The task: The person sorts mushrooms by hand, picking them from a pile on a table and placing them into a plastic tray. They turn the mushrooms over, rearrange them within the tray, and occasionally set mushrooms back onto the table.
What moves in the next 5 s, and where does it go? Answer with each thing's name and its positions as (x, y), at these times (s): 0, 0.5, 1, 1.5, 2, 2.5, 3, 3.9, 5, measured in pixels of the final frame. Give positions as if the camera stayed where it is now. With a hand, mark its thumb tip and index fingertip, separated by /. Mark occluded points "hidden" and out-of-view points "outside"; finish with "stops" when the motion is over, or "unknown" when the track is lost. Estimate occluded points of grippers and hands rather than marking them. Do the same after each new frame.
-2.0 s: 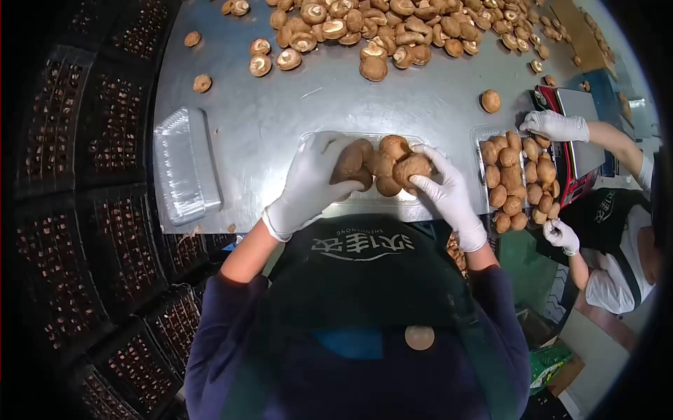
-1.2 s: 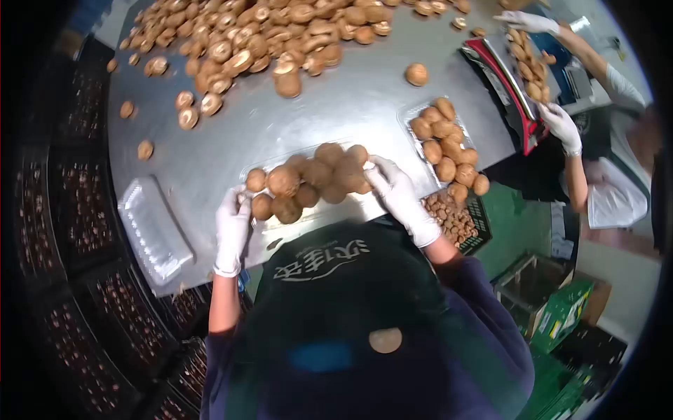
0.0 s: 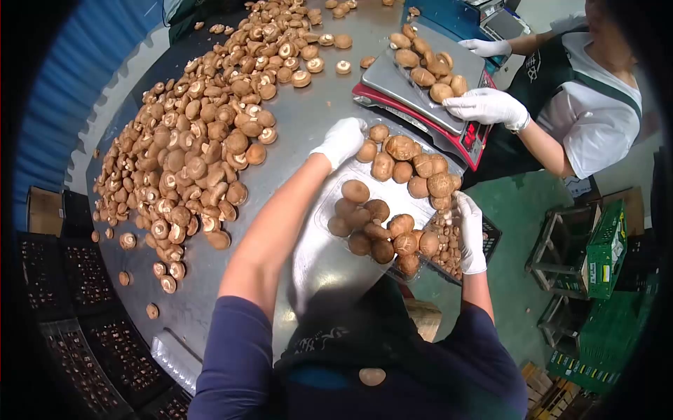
clear plastic tray: (177, 360) (177, 360) (177, 360) (177, 360) (179, 368) (163, 362) (238, 311) (247, 306) (247, 306)
brown mushroom: hidden (313, 177) (315, 248) (236, 284) (209, 271) (224, 268) (229, 316) (224, 323) (224, 323)
brown mushroom with pale underside: hidden hidden hidden (167, 284) (167, 284) (167, 284) (167, 284) (181, 288) (225, 292)
brown mushroom: (218, 238) (218, 238) (218, 238) (218, 238) (218, 238) (218, 238) (218, 238) (201, 248) (215, 242)
left hand: (358, 134)/(362, 128) (315, 187)/(314, 161) (311, 238)/(327, 236) (218, 277)/(247, 266) (196, 366)/(187, 365) (190, 374)/(177, 370) (227, 336)/(209, 323) (160, 274)/(158, 268) (245, 309)/(228, 294)
right hand: (459, 195)/(451, 192) (473, 228)/(468, 221) (443, 248)/(422, 252) (262, 298)/(235, 269) (221, 248)/(201, 275) (240, 246)/(217, 270) (237, 323)/(225, 300) (202, 256)/(189, 243) (189, 232)/(176, 211)

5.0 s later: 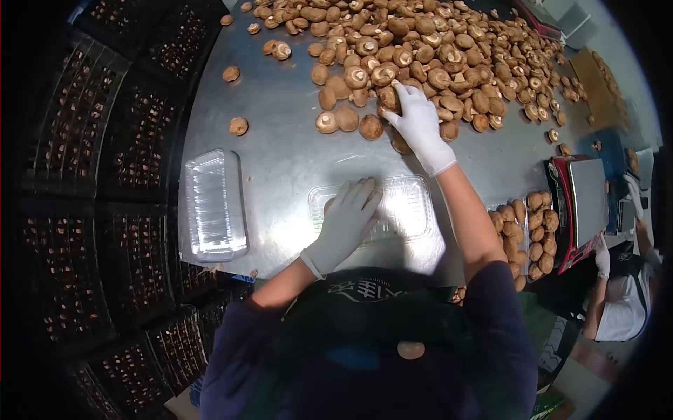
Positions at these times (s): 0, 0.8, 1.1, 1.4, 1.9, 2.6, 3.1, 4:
brown mushroom: (402, 142) (411, 180) (405, 199) stops
brown mushroom with pale underside: hidden (361, 146) (406, 177) hidden hidden hidden hidden hidden
pile of brown mushrooms: (431, 58) (431, 58) (431, 58) (431, 58) (431, 58) (431, 58) (417, 45) (407, 54)
left hand: (373, 218)/(377, 192) (342, 134)/(368, 136) (401, 164)/(414, 171) (400, 133)/(406, 122) (445, 192)/(455, 190) (332, 329)/(318, 184) (376, 18)/(369, 10) (294, 1)/outside
right hand: (388, 111)/(396, 85) (413, 193)/(408, 172) (406, 214)/(427, 172) (478, 311)/(489, 284) (446, 242)/(482, 197) (513, 217)/(521, 191) (471, 70)/(482, 50) (490, 111)/(506, 86)

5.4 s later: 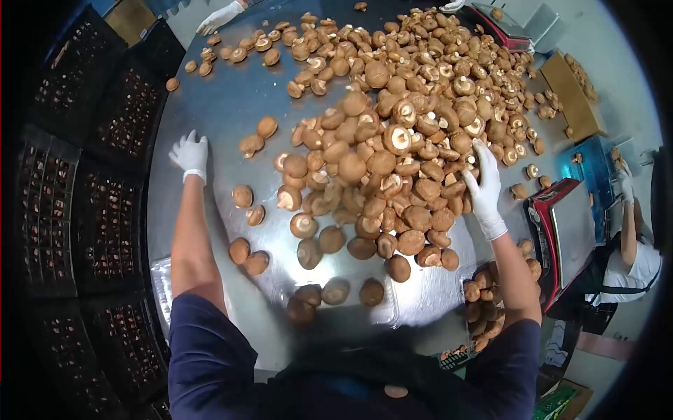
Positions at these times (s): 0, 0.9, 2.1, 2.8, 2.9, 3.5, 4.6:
pile of brown mushrooms: (400, 142) (397, 149) (406, 232) stops
large brown mushroom: hidden hidden (333, 247) (309, 247) (306, 253) (322, 336) hidden
brown mushroom with pale underside: hidden hidden (430, 264) (413, 268) (417, 277) (391, 293) (335, 353)
left hand: (202, 133)/(194, 128) (351, 230)/(354, 213) (331, 346)/(339, 334) (315, 259)/(307, 239) (313, 264)/(307, 236) (332, 351)/(316, 318) (327, 351)/(327, 339)
right hand: (463, 171)/(477, 144) (461, 129)/(458, 125) (443, 378)/(451, 365) (417, 279)/(419, 255) (422, 286)/(420, 263) (400, 298)/(394, 275) (325, 362)/(322, 330)

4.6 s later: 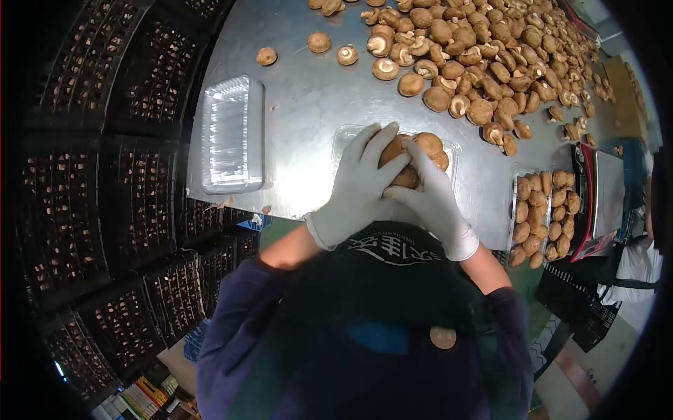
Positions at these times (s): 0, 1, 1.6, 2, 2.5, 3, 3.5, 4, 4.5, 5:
brown mushroom with pale underside: (405, 176) (411, 187) (411, 187) (411, 187) (462, 246) hidden hidden hidden hidden hidden
brown mushroom: (411, 84) (414, 85) (342, 167) (349, 179) (349, 180) (489, 256) hidden hidden hidden hidden
brown mushroom: (436, 99) (436, 98) (457, 180) (439, 190) stops
brown mushroom: hidden hidden (495, 135) (495, 135) (495, 135) (495, 135) (497, 134) (501, 141) (484, 161) (422, 192)
brown mushroom with pale underside: hidden hidden (442, 91) (442, 91) (442, 91) (442, 91) (442, 91) (426, 124) (406, 165) (412, 166)
left hand: (391, 183)/(403, 153) (412, 95)/(406, 81) (339, 182)/(335, 164) (344, 179)/(338, 149) (356, 185)/(343, 162) (463, 256)/(478, 230) (362, 145)/(355, 116) (470, 110)/(467, 98) (413, 180)/(421, 152) (412, 155)/(422, 143)
right hand: (389, 191)/(398, 146) (443, 114)/(443, 91) (446, 192)/(468, 168) (430, 204)/(446, 173) (457, 256)/(462, 235) (527, 258)/(541, 241) (493, 148)/(507, 129) (505, 152)/(510, 130) (481, 178)/(493, 151) (421, 206)/(440, 184)

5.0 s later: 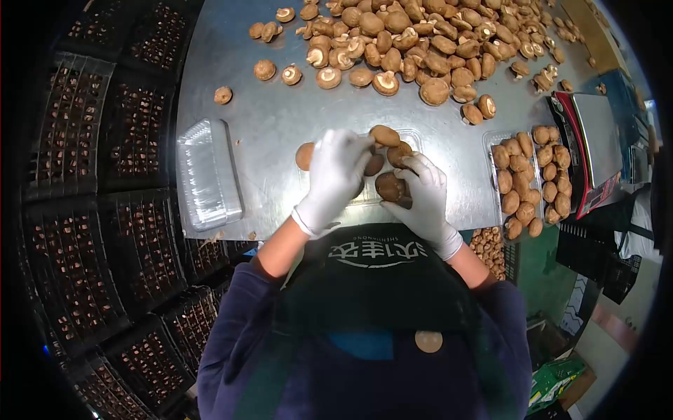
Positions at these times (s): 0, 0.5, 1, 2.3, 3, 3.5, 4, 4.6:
clear plastic tray: (363, 168) (363, 168) (363, 168) (363, 168) (409, 158) (598, 147) (604, 151) (604, 151)
brown mushroom: (324, 168) (324, 168) (324, 168) (324, 168) (372, 149) (592, 122) hidden hidden
brown mushroom with pale underside: (359, 149) (359, 149) (359, 149) (359, 149) (418, 133) (607, 141) hidden hidden
brown mushroom: (400, 154) (400, 154) (400, 154) (400, 154) (458, 151) (609, 170) hidden hidden
large brown mushroom: (347, 182) (347, 182) (347, 182) (347, 182) (393, 174) (592, 143) (607, 147) (607, 146)
brown mushroom: (385, 135) (385, 135) (385, 135) (385, 135) (451, 128) (621, 156) stops
brown mushroom: (409, 182) (409, 182) (409, 182) (409, 182) (463, 188) (609, 190) (614, 188) (614, 188)
brown mushroom: (306, 156) (306, 156) (306, 156) (306, 156) (354, 123) (594, 103) hidden hidden
brown mushroom: (390, 187) (385, 185) (385, 185) (385, 185) (426, 188) (597, 169) (609, 169) (609, 169)
brown mushroom with pale underside: (372, 164) (373, 160) (373, 160) (373, 160) (428, 151) (606, 153) hidden hidden
small brown mushroom: (360, 77) (346, 77) (315, 194) (309, 192) (348, 169) (579, 116) hidden hidden
brown mushroom with white stem: (386, 83) (386, 83) (385, 83) (383, 174) (445, 170) (609, 170) hidden hidden
left hand: (363, 154)/(369, 140) (351, 88)/(338, 69) (322, 208)/(309, 187) (286, 187)/(280, 172) (334, 158)/(339, 150) (574, 103)/(574, 99) (605, 138)/(610, 127) (599, 145)/(606, 135)
right hand: (388, 201)/(399, 175) (422, 152)/(427, 131) (393, 98)/(400, 83) (417, 160)/(418, 154) (484, 185)/(483, 172) (612, 199)/(611, 190) (623, 196)/(627, 190) (615, 156)/(615, 153)

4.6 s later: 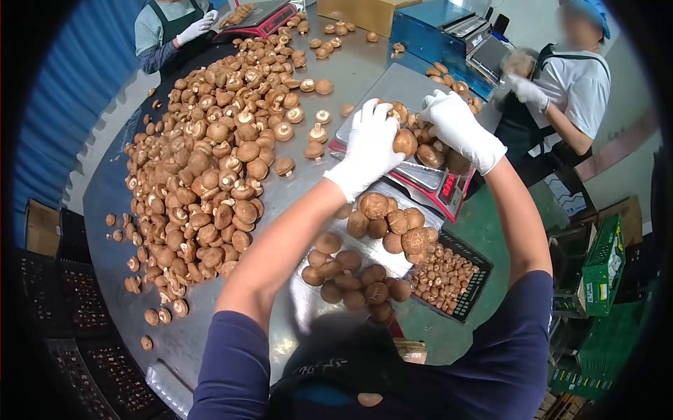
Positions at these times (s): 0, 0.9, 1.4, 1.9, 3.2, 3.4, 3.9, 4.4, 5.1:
clear plastic tray: (170, 388) (170, 388) (170, 388) (170, 388) (170, 388) (178, 397) (177, 398) (231, 371) (228, 373)
large brown mushroom: hidden hidden hidden (392, 138) (403, 152) (403, 152) hidden hidden hidden
left hand: (398, 150)/(396, 129) (382, 252)/(385, 227) (232, 230)/(225, 212) (394, 156)/(382, 126) (167, 339)/(152, 329) (181, 394)/(174, 391) (183, 402)/(175, 398) (254, 370)/(247, 356) (308, 336)/(293, 307)
right hand: (433, 124)/(432, 120) (523, 277)/(527, 254) (431, 256)/(429, 230) (446, 249)/(449, 229) (429, 290)/(422, 280) (317, 346)/(307, 340) (289, 372)/(285, 369) (276, 246)/(261, 235) (323, 322)/(299, 290)

